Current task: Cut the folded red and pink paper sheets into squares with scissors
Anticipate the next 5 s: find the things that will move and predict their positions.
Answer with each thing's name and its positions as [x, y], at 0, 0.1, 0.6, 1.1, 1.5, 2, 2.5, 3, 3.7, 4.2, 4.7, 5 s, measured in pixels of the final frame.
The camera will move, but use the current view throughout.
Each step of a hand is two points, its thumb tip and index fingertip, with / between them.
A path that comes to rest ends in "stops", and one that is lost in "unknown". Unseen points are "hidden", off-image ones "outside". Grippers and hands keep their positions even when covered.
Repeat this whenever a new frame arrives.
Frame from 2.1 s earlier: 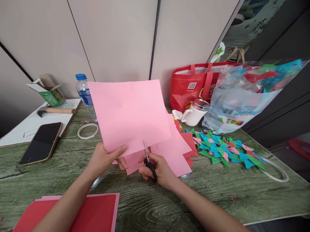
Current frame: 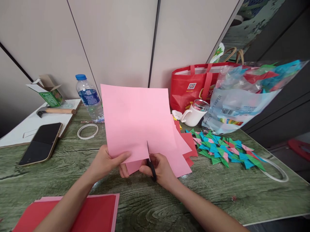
pink paper sheet: [139, 122] [140, 122] [139, 122] [138, 122] [138, 121] [129, 125] [124, 128] [126, 131] [133, 134] stops
left hand: [133, 155]/[129, 171] [133, 156]/[130, 172] [134, 156]/[130, 172] [134, 156]/[130, 172] [135, 156]/[131, 171] [121, 145]/[122, 136] [117, 139]/[116, 136] [118, 140]/[118, 138] [125, 147]/[126, 147] [125, 148]/[126, 147] stops
right hand: [138, 169]/[144, 165] [139, 169]/[144, 165] [140, 167]/[146, 164] [140, 167]/[146, 165] [141, 165]/[144, 163] [139, 167]/[149, 169] [143, 174]/[144, 164] [145, 179]/[138, 150] [138, 174]/[137, 160] [138, 176]/[141, 164] [138, 175]/[143, 163] [138, 175]/[144, 164]

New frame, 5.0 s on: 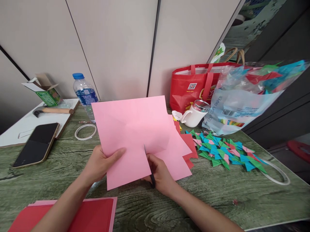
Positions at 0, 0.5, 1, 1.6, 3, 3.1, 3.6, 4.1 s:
pink paper sheet: [132, 136] [132, 136] [132, 136] [138, 142] [138, 142] [138, 142] [141, 144] [141, 144]
black-handled scissors: [151, 170] [151, 170] [150, 168] [151, 165] [151, 163] stops
left hand: [124, 152]/[124, 149] [124, 151]/[125, 149] [124, 151]/[124, 149] [127, 154]/[127, 153] [127, 155]/[128, 154] [127, 155]/[128, 154] [131, 157]/[130, 153] [130, 158]/[130, 154]
right hand: [136, 179]/[143, 166] [136, 179]/[142, 166] [137, 178]/[141, 167] [138, 174]/[142, 162] [139, 170]/[141, 165] [139, 170]/[141, 165] [140, 168]/[145, 158] [140, 169]/[144, 160]

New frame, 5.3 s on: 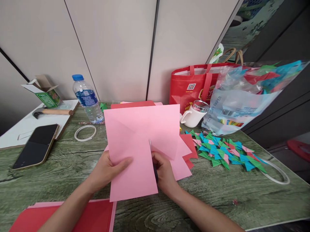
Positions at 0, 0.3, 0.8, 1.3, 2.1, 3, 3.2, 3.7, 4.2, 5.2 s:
pink paper sheet: [139, 146] [141, 145] [137, 152] [137, 155] [137, 156] [134, 160] [134, 161] [135, 164] stops

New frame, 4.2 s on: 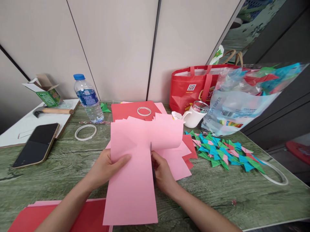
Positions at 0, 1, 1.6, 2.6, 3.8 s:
pink paper sheet: [135, 164] [135, 163] [135, 168] [135, 170] [132, 173]
right hand: [141, 171]/[145, 164] [145, 167]/[146, 166] [143, 166]/[146, 159] [145, 165]/[147, 163] [144, 166]/[144, 153]

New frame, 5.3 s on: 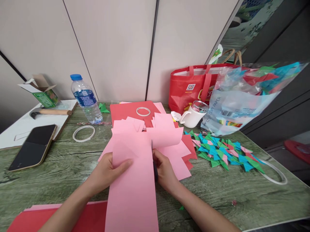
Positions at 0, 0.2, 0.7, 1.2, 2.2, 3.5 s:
black-handled scissors: [155, 167] [155, 167] [155, 166] [155, 163] [157, 163] [158, 158]
right hand: [143, 167]/[145, 161] [143, 167]/[146, 162] [146, 168]/[148, 164] [146, 166]/[150, 165] [148, 166]/[148, 160] [152, 159]/[152, 159]

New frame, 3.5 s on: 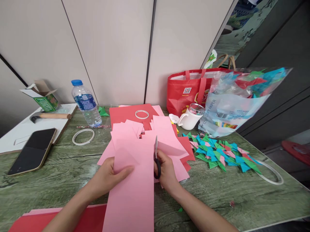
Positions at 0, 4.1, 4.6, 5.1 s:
pink paper sheet: [132, 180] [130, 152] stops
black-handled scissors: [156, 160] hidden hidden [155, 187]
smartphone: [33, 151] [20, 158] [10, 159] [10, 159]
left hand: [133, 167]/[132, 172] [35, 163]/[34, 172] [112, 153]/[109, 158] [119, 145]/[118, 142]

